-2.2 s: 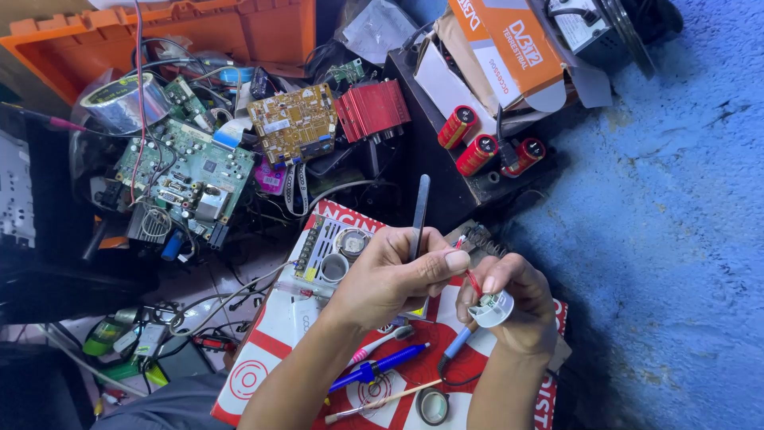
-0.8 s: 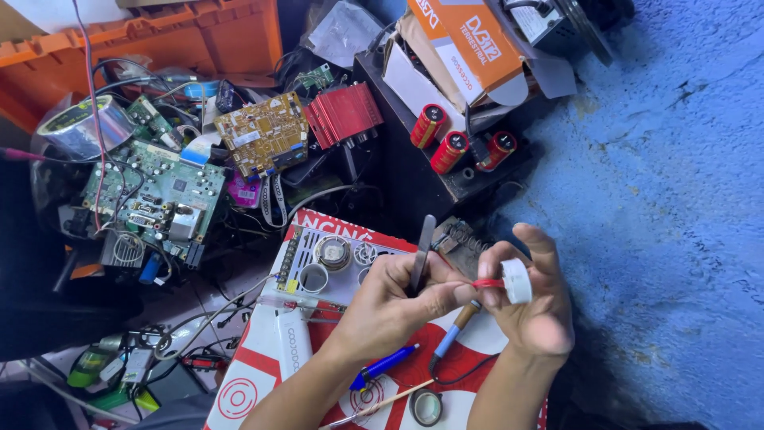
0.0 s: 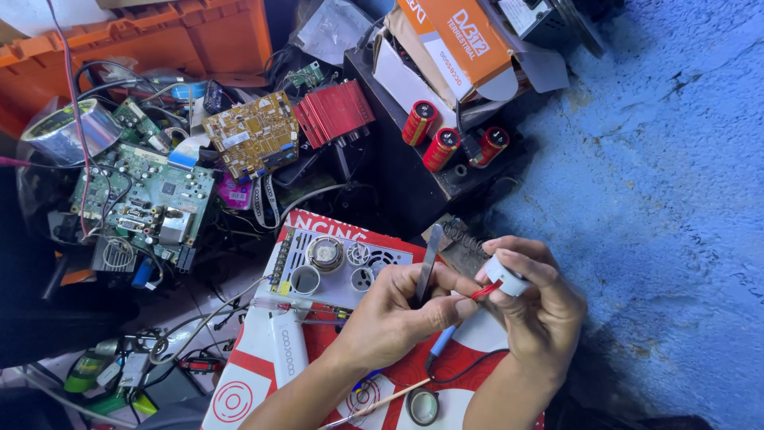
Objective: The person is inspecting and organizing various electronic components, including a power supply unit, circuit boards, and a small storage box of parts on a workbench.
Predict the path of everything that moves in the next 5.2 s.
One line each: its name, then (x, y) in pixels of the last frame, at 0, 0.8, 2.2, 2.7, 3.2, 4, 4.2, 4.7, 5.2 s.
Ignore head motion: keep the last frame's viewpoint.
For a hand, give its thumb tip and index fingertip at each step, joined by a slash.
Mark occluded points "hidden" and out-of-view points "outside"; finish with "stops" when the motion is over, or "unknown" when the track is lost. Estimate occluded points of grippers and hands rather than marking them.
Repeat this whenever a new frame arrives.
metal tweezers: (426, 272) (424, 265) (421, 263) (419, 261) (417, 256) (392, 263) (391, 265) (391, 269) (393, 277)
round white plastic cap with red wires: (506, 275) (491, 280) (482, 284) (480, 281) (480, 275) (450, 275) (453, 275) (454, 279) (448, 285)
left hand: (472, 304)/(484, 300) (462, 297)/(466, 307) (459, 304)/(462, 308) (458, 303)/(465, 306) (455, 296)/(462, 301) (442, 293)/(438, 280) (437, 289)/(435, 280) (428, 289)/(436, 291) (429, 309)/(411, 314)
right hand: (498, 292)/(501, 258) (490, 292)/(490, 263) (480, 298)/(481, 266) (482, 299)/(479, 262) (477, 292)/(479, 258) (449, 303)/(464, 245) (447, 304)/(465, 248) (452, 304)/(461, 256) (449, 309)/(460, 266)

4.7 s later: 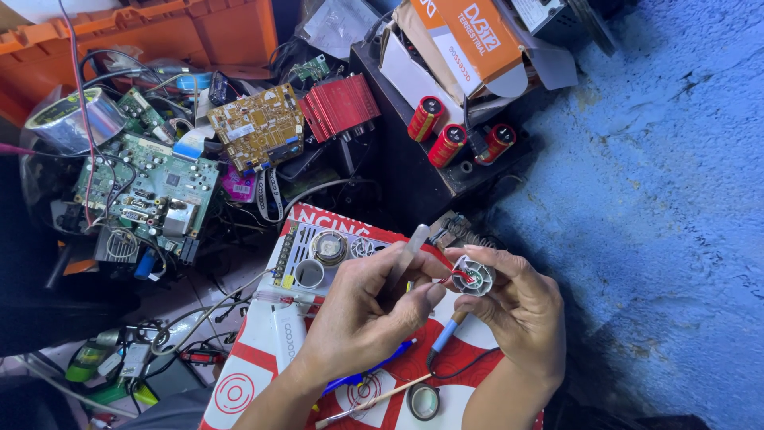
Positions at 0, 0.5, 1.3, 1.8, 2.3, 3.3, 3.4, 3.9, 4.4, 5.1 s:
metal tweezers: (401, 265) (403, 274) (307, 247) (283, 229) (285, 225) (290, 227) (290, 228) (299, 231) (344, 291) (374, 332)
round white plastic cap with red wires: (472, 276) (469, 282) (416, 300) (334, 330) (321, 322) stops
left hand: (439, 287)/(446, 288) (439, 306)/(421, 311) (350, 261)/(343, 269) (322, 243)/(317, 247) (315, 231)/(314, 241) (316, 233)/(319, 230) (315, 232)/(320, 232) (319, 237)/(310, 230) (355, 335)/(361, 325) (365, 336)/(364, 332)
right hand: (460, 302)/(470, 254) (456, 306)/(469, 264) (405, 331)/(391, 277) (315, 354)/(331, 312) (380, 285)/(378, 269) (382, 257)/(368, 241) (384, 260)/(373, 245) (417, 284)/(409, 259) (440, 282)/(426, 272) (440, 278)/(431, 262)

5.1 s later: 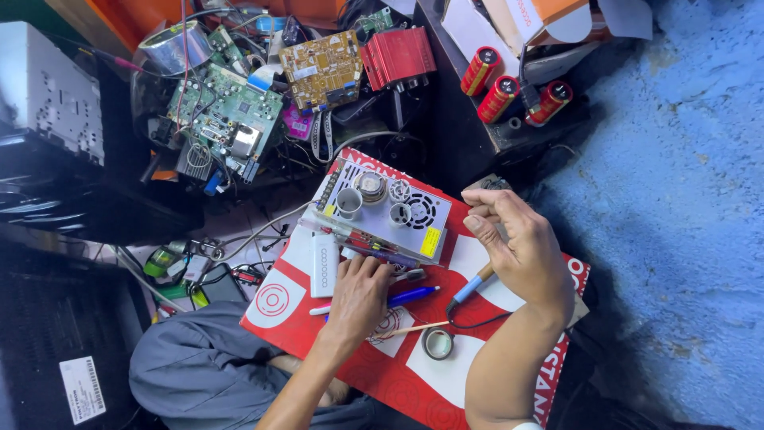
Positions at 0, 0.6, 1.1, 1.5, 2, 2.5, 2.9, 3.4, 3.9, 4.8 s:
metal tweezers: (400, 276) (374, 271) stops
white GOOJODOQ device body: (323, 265) (323, 265) (314, 254) (381, 222) (440, 205) (450, 181) (452, 188) (426, 201) (433, 218) (432, 215)
left hand: (391, 278)/(390, 274) (348, 268)/(313, 235) (327, 267)/(297, 234) (373, 250)/(386, 194) (448, 235)/(454, 197) (454, 217)/(465, 188) (457, 236)/(428, 214) (428, 237)/(419, 221) (430, 254)/(428, 225) (424, 243)/(421, 220)
right hand: (468, 213)/(462, 199) (463, 215)/(462, 197) (455, 222)/(456, 195) (438, 229)/(431, 202) (453, 220)/(453, 198) (458, 215)/(471, 192) (474, 207)/(472, 187) (455, 210)/(450, 203) (461, 219)/(461, 202) (459, 207)/(457, 201)

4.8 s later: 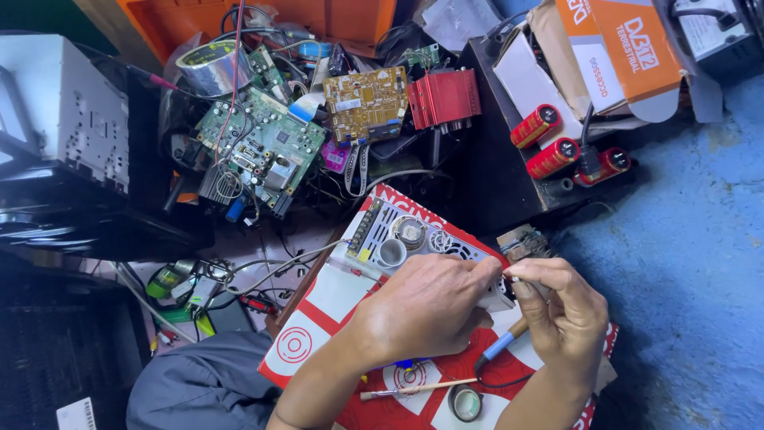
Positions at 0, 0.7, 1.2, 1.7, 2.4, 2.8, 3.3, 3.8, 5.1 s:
white GOOJODOQ device body: (497, 294) (498, 303) (408, 311) (374, 316) (368, 319) stops
brown circuit board: (366, 104) (366, 104) (366, 104) (366, 104) (366, 104) (356, 93) (373, 106) (363, 100) (374, 120)
left hand: (475, 313)/(474, 288) (470, 318)/(478, 294) (407, 327)/(413, 302) (363, 330)/(394, 302) (352, 181)/(350, 169) (373, 143)/(362, 119) (383, 144)/(372, 128) (392, 151)/(386, 130) (390, 157)/(385, 128)
right hand: (518, 281)/(516, 274) (523, 288)/(521, 286) (523, 289)/(513, 274) (466, 280)/(460, 260) (381, 148)/(379, 138) (356, 108)/(356, 62) (385, 122)/(398, 87) (378, 106)/(371, 82) (375, 29)/(364, 9)

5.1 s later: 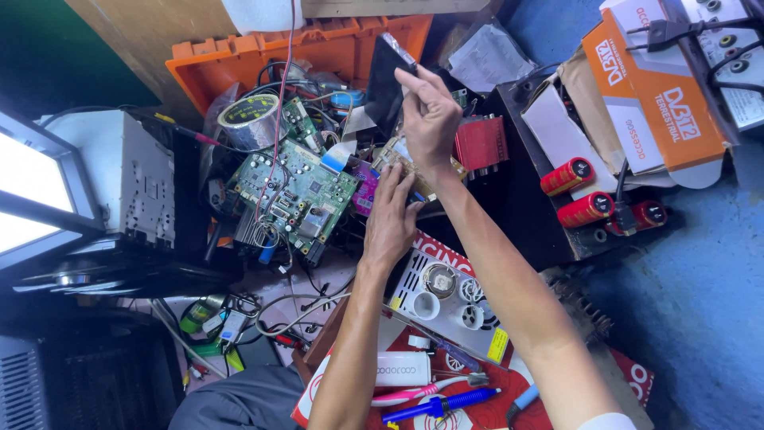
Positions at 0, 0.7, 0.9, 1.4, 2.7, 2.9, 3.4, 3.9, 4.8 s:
brown circuit board: (403, 167) (424, 178) (424, 178) hidden (420, 156) (424, 155) (424, 158) stops
flat black case: (388, 81) (414, 142) (405, 151) (399, 144) (374, 139) stops
small green circuit board: (456, 100) (456, 100) (456, 100) (456, 100) (439, 99) (441, 103) (446, 83) (444, 79) (439, 71)
left hand: (418, 202)/(413, 174) (417, 196)/(383, 153) (392, 185)/(384, 164) (404, 189)/(383, 164) (410, 193)/(406, 174) (413, 194)/(409, 176) (411, 193)/(407, 175) (422, 199)/(406, 172) (416, 198)/(405, 173)
right hand: (408, 87)/(398, 71) (445, 137)/(450, 120) (430, 143)/(435, 120) (403, 153)/(436, 117) (449, 91)/(445, 82) (456, 99)/(447, 93) (459, 70)/(453, 70) (429, 155)/(425, 155) (456, 116)/(456, 117)

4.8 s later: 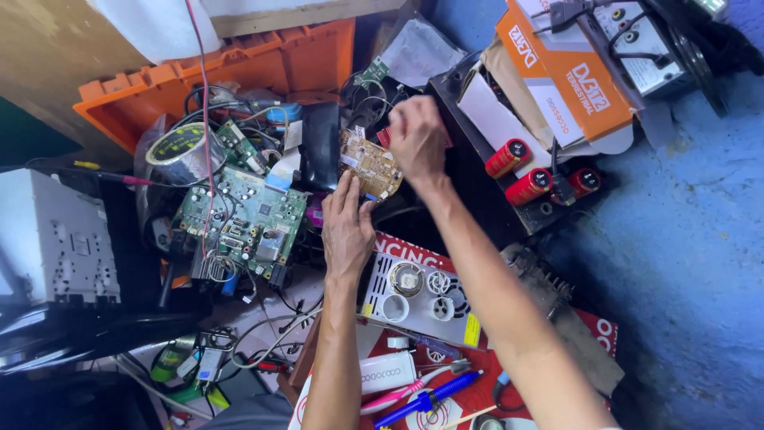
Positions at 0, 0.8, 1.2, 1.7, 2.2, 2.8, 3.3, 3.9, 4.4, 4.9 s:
brown circuit board: (370, 165) (372, 164) (362, 159) (370, 166) (378, 165) (374, 166) (377, 173) (377, 173) (369, 182) (367, 184)
small green circuit board: (371, 73) (353, 95) (362, 149) (368, 150) (403, 146) (411, 186) (413, 229) hidden hidden hidden
left hand: (372, 201)/(356, 178) (369, 202)/(359, 178) (368, 203)/(359, 179) (370, 200)/(358, 178) (374, 204)/(358, 177) (373, 205)/(360, 178) (363, 196)/(363, 186) (365, 194)/(372, 195) (371, 194)/(381, 197) (395, 240)/(386, 251)
right hand: (396, 115)/(396, 115) (368, 96)/(360, 86) (358, 174)/(357, 158) (367, 150)/(371, 140) (400, 148)/(400, 135) (412, 190)/(403, 172) (411, 236)/(398, 220) (375, 222)/(371, 203) (380, 200)/(388, 167) (395, 170)/(385, 166)

